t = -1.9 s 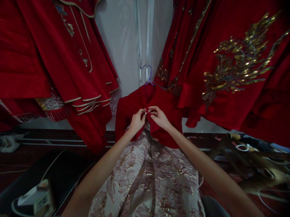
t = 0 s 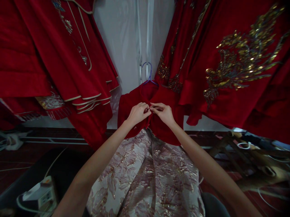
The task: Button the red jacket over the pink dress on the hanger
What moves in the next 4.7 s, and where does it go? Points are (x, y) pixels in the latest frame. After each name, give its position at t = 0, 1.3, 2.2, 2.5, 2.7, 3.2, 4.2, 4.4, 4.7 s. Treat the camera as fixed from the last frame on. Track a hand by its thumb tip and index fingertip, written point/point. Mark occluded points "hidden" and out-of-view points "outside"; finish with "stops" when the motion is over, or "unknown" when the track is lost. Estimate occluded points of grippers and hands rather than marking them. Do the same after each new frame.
left hand: (150, 111)/(148, 111) (138, 118)/(135, 115) (137, 116)/(136, 114) (136, 118)/(136, 115) (134, 126)/(134, 122) (138, 133)/(137, 130) stops
right hand: (152, 109)/(151, 104) (144, 119)/(149, 117) (139, 114)/(139, 111) (141, 115)/(141, 110) (150, 120)/(148, 119) (150, 133)/(149, 129) (141, 131)/(141, 129) stops

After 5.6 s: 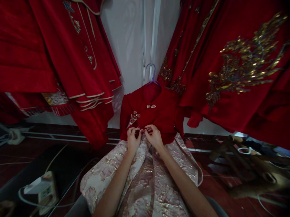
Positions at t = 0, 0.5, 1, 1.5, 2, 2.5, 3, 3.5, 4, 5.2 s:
short red jacket with jeweled clasps: (152, 114) (152, 114) (153, 114) (153, 114) (153, 114) (154, 115) (154, 114) (153, 102) (154, 98) (128, 127)
pink floral brocade dress: (147, 173) (147, 173) (147, 173) (147, 173) (147, 173) (147, 173) (147, 173) (147, 173) (150, 161) (148, 164)
left hand: (140, 132)/(140, 130) (140, 132)/(139, 131) (137, 122)/(138, 121) (139, 117)/(139, 116) (140, 115)/(140, 117) (152, 110)/(152, 106) (153, 108)/(155, 109) unknown
right hand: (147, 130)/(146, 128) (143, 132)/(143, 131) (146, 133)/(146, 131) (148, 135)/(147, 133) (148, 136)/(147, 134) (151, 136)/(150, 135) (155, 118)/(155, 120) (165, 97)/(169, 96) (181, 96)/(181, 94) (181, 119)/(179, 119)

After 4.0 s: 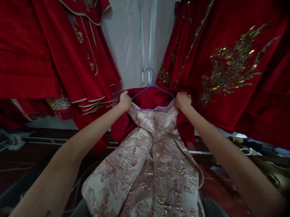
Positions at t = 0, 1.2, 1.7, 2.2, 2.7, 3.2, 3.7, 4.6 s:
short red jacket with jeweled clasps: (152, 101) (128, 129) (128, 129) (128, 129) (128, 129) (128, 129) (128, 129) (126, 126)
left hand: (135, 96)/(132, 100) (132, 115)/(133, 117) (146, 112)/(147, 114) (147, 112)/(147, 115) (145, 107)/(146, 109) (118, 110)/(120, 111) (125, 98)/(127, 100) (120, 116)/(120, 117)
right hand: (178, 98)/(178, 96) (179, 120)/(177, 120) (190, 105)/(189, 104) (194, 105)/(193, 104) (172, 96)/(173, 96) (173, 96)/(175, 97) stops

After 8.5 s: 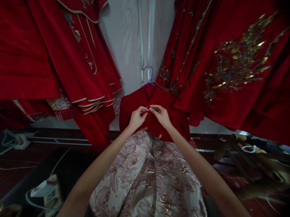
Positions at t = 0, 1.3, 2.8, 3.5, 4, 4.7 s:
left hand: (147, 113)/(148, 111) (149, 114)/(154, 112) (137, 119)/(137, 115) (138, 118)/(137, 117) (132, 119)/(134, 118) (141, 135)/(140, 130)
right hand: (151, 109)/(150, 106) (154, 121)/(153, 106) (140, 117)/(142, 112) (141, 117)/(140, 112) (147, 120)/(144, 117) (150, 134)/(150, 130)

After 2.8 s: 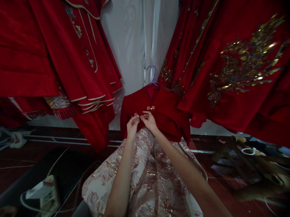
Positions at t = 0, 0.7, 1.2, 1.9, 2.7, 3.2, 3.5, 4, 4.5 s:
left hand: (139, 120)/(138, 116) (139, 119)/(139, 117) (134, 120)/(135, 118) (142, 136)/(141, 131) (144, 130)/(143, 128) (141, 128)/(141, 128) (143, 131)/(142, 129) stops
right hand: (142, 117)/(143, 113) (142, 118)/(142, 113) (149, 121)/(145, 118) (151, 136)/(151, 131) (145, 127)/(146, 125) (144, 128)/(144, 126) (144, 128)/(144, 126) (144, 129)/(145, 127) (147, 129)/(148, 125)

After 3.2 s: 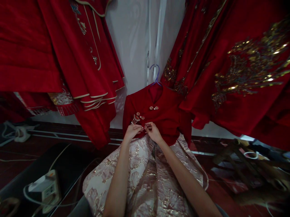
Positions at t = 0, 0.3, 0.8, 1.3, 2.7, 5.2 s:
short red jacket with jeweled clasps: (157, 115) (157, 115) (157, 115) (157, 115) (157, 116) (159, 99)
left hand: (143, 127)/(143, 127) (144, 130)/(143, 128) (143, 128)/(142, 129) (144, 130)/(143, 128) (141, 119)/(142, 117) (141, 95)/(139, 100)
right hand: (146, 127)/(146, 125) (145, 127)/(146, 125) (145, 128)/(146, 126) (149, 128)/(150, 124) (154, 139)/(153, 138) (183, 97)/(185, 97)

